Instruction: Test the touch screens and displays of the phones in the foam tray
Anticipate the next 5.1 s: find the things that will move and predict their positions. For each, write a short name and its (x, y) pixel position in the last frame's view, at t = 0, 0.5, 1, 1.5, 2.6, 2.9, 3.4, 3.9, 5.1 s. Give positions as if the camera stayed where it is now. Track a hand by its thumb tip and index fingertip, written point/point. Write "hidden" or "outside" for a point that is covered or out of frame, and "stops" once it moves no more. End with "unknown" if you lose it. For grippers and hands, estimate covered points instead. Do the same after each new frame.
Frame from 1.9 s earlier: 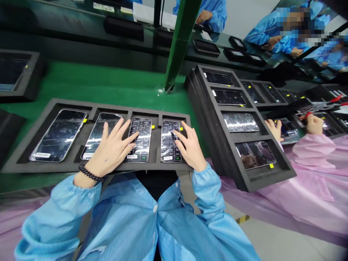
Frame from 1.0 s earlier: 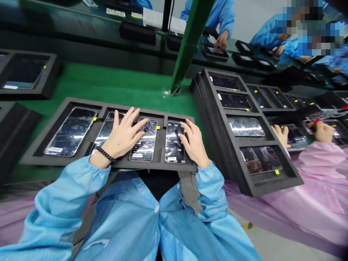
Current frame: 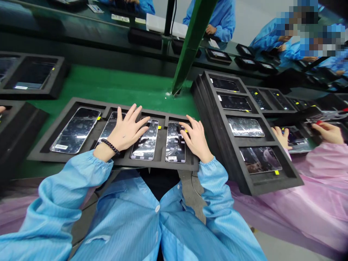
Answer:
left hand: (147, 126)/(149, 119) (138, 133)/(142, 124) (153, 129)/(156, 122) (136, 138)/(142, 131) (136, 145)/(138, 138) (142, 145)/(147, 138) (136, 145)/(142, 138) (130, 147)/(139, 140) (124, 160)/(135, 156)
right hand: (181, 130)/(179, 124) (182, 138)/(178, 136) (178, 142)/(174, 138) (178, 147)/(174, 143) (180, 152)/(174, 147) (186, 147)/(182, 142) (187, 160)/(181, 163) (166, 150)/(162, 150) (148, 159)/(144, 159)

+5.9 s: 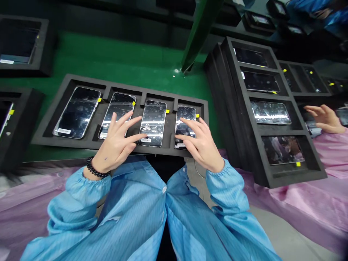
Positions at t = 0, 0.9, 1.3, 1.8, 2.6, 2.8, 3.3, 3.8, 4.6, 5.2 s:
left hand: (133, 141)/(146, 137) (146, 121)/(152, 114) (162, 109)/(164, 105) (162, 112)/(164, 106) (157, 112)/(152, 110) (158, 114)/(153, 110) (153, 135)/(146, 123) (149, 153)/(145, 141) (134, 149)/(144, 151) (143, 153)/(159, 148)
right hand: (184, 140)/(175, 138) (197, 123)/(188, 124) (184, 113)/(180, 110) (186, 113)/(181, 109) (199, 114)/(194, 112) (197, 117)/(194, 114) (197, 134)/(193, 130) (197, 149)/(192, 147) (200, 152)/(193, 153) (187, 153)/(179, 150)

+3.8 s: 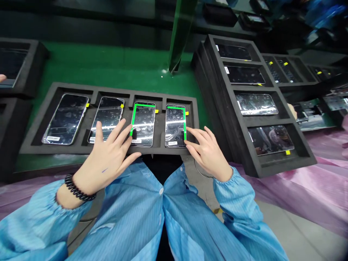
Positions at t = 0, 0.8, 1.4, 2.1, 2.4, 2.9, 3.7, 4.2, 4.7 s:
left hand: (138, 153)/(135, 141) (123, 150)/(134, 151) (133, 153)/(149, 147) (139, 145)/(154, 142) (142, 132)/(154, 130) (147, 112)/(154, 109) (140, 110)/(153, 94) (94, 130)/(105, 108) (97, 128)/(108, 110)
right hand: (187, 145)/(183, 144) (190, 148)/(184, 150) (177, 150)/(171, 148) (171, 139)/(166, 139) (171, 124)/(165, 125) (172, 106)/(167, 108) (171, 111)/(167, 109) (183, 132)/(176, 132) (171, 134)/(164, 130)

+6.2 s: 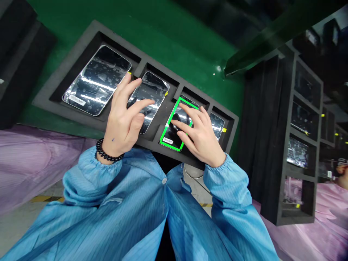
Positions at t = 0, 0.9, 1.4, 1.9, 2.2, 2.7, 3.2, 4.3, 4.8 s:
left hand: (145, 118)/(156, 103) (141, 117)/(156, 102) (141, 117)/(156, 102) (140, 117)/(154, 102) (142, 117)/(155, 103) (146, 120)/(157, 99) (147, 121)/(156, 98) (152, 122)/(159, 100) (151, 119)/(159, 99)
right hand: (178, 133)/(172, 124) (188, 155)/(179, 153) (178, 156)/(168, 146) (173, 151)/(165, 144) (214, 133)/(203, 126) (231, 131)/(225, 123) (226, 136)/(218, 129) (206, 166)/(194, 159) (234, 146)/(210, 137)

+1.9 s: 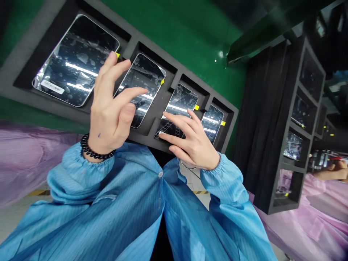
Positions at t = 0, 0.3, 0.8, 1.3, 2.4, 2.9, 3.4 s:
left hand: (130, 109)/(148, 91) (132, 109)/(149, 92) (137, 112)/(151, 88) (139, 113)/(149, 86) (145, 115)/(154, 89) (143, 112)/(153, 88) (140, 113)/(150, 87)
right hand: (170, 147)/(161, 138) (214, 127)/(203, 119) (231, 124)/(225, 116) (225, 129)/(217, 122) (204, 161)/(192, 153) (235, 141)/(209, 131) (215, 115)/(209, 106)

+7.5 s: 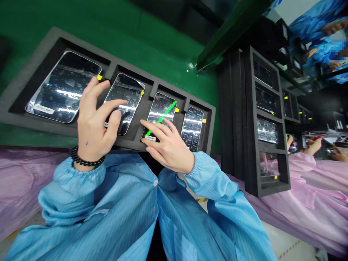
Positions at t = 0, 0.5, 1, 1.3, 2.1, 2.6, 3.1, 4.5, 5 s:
left hand: (119, 113)/(127, 102) (120, 113)/(127, 103) (118, 112)/(128, 103) (119, 112)/(128, 102) (120, 113)/(125, 103) (120, 113)/(126, 103) (121, 114)/(125, 103) (154, 123)/(165, 99) (147, 160)/(159, 134)
right hand: (147, 147)/(144, 142) (161, 113)/(153, 113) (161, 99)/(157, 95) (160, 105)/(157, 104) (165, 135)/(160, 131) (167, 149)/(162, 149) (208, 132)/(191, 138) (221, 141)/(219, 127) (201, 153)/(192, 150)

